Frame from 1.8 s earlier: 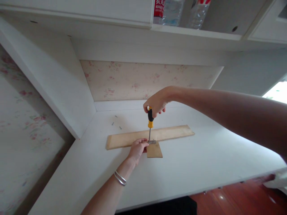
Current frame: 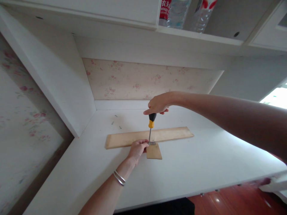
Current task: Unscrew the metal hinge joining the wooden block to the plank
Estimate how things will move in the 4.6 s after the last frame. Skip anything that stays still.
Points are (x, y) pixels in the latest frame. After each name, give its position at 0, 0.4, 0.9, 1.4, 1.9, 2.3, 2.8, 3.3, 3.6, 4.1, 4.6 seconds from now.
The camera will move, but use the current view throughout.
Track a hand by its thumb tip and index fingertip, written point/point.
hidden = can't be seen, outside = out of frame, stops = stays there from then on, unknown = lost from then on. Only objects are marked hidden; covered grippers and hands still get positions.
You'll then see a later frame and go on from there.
right hand: (148, 117)/(155, 116) (151, 119)/(156, 116) (152, 121)/(153, 117) (152, 120)/(153, 116) (150, 120)/(153, 117) (151, 119)/(153, 116) (150, 120)/(155, 117) (153, 122)/(151, 116) (153, 120)/(150, 115) (149, 117)/(154, 115) (151, 120)/(150, 116)

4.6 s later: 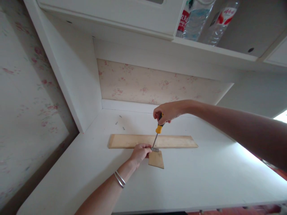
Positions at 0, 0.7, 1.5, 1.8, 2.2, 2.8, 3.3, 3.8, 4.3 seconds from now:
right hand: (158, 125)/(156, 120) (160, 124)/(158, 119) (161, 122)/(158, 119) (158, 120)/(158, 117) (161, 122)/(160, 120) (159, 122)/(159, 120) (165, 126)/(158, 121) (162, 125)/(161, 122) (162, 126)/(161, 122)

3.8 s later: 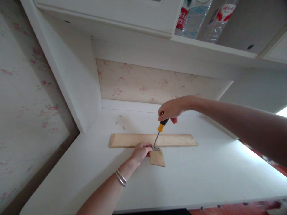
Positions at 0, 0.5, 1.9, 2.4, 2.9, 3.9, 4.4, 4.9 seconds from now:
right hand: (162, 124)/(162, 121) (163, 125)/(161, 121) (170, 122)/(161, 122) (161, 122)/(158, 119) (161, 121)/(162, 120) (163, 122)/(162, 120) (165, 123)/(161, 120) (165, 125)/(167, 122)

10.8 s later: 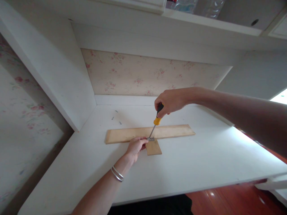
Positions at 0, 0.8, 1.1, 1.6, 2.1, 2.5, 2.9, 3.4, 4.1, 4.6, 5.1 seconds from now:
yellow and black screwdriver: (157, 121) (158, 122) (158, 120) (159, 122) (159, 121) (160, 120) (153, 111) (125, 106) (118, 112) (125, 115) (129, 113)
small wooden block: (154, 148) (154, 147) (154, 148) (154, 148) (154, 148) (154, 148) (154, 149) (152, 150) (152, 151) (149, 152) (111, 125)
small metal hinge: (151, 139) (151, 139) (151, 139) (151, 139) (151, 139) (151, 139) (151, 140) (151, 141) (151, 143) (148, 142) (110, 120)
left hand: (148, 141)/(149, 139) (149, 141)/(149, 139) (149, 142)/(149, 139) (149, 141)/(149, 139) (149, 141)/(149, 139) (149, 141)/(149, 139) (149, 143)/(149, 140) (149, 143)/(149, 140) (149, 143)/(149, 141) (144, 143)/(145, 140) (108, 122)/(109, 118)
right hand: (160, 118)/(160, 114) (159, 118)/(163, 116) (161, 116)/(163, 114) (161, 117)/(164, 115) (161, 116)/(164, 114) (162, 114)/(164, 112) (154, 106)/(156, 104) (126, 103)/(130, 103) (125, 115)/(121, 114) (131, 118)/(127, 116) (137, 116)/(132, 114)

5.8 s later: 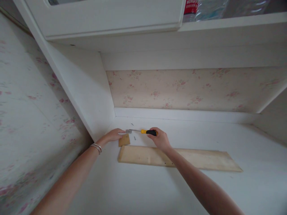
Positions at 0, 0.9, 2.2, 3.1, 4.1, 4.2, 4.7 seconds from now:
yellow and black screwdriver: (143, 131) (169, 133) (178, 152) (160, 123) (145, 123) (150, 127) (171, 141)
long wooden plank: (176, 158) (176, 158) (181, 158) (167, 128) (145, 120) stops
small wooden block: (124, 140) (124, 140) (114, 142) (121, 147) (137, 146) (137, 146) (136, 132)
left hand: (124, 137)/(126, 132) (125, 130)/(126, 130) (115, 143)/(114, 139) (122, 151)/(124, 146) (142, 153)/(141, 148) (144, 155)/(145, 148) (138, 136)/(142, 131)
right hand: (149, 134)/(150, 131) (176, 137)/(174, 137) (178, 166)/(172, 150) (159, 131)/(161, 125) (144, 124)/(147, 124) (148, 128)/(151, 129) (170, 145)/(169, 144)

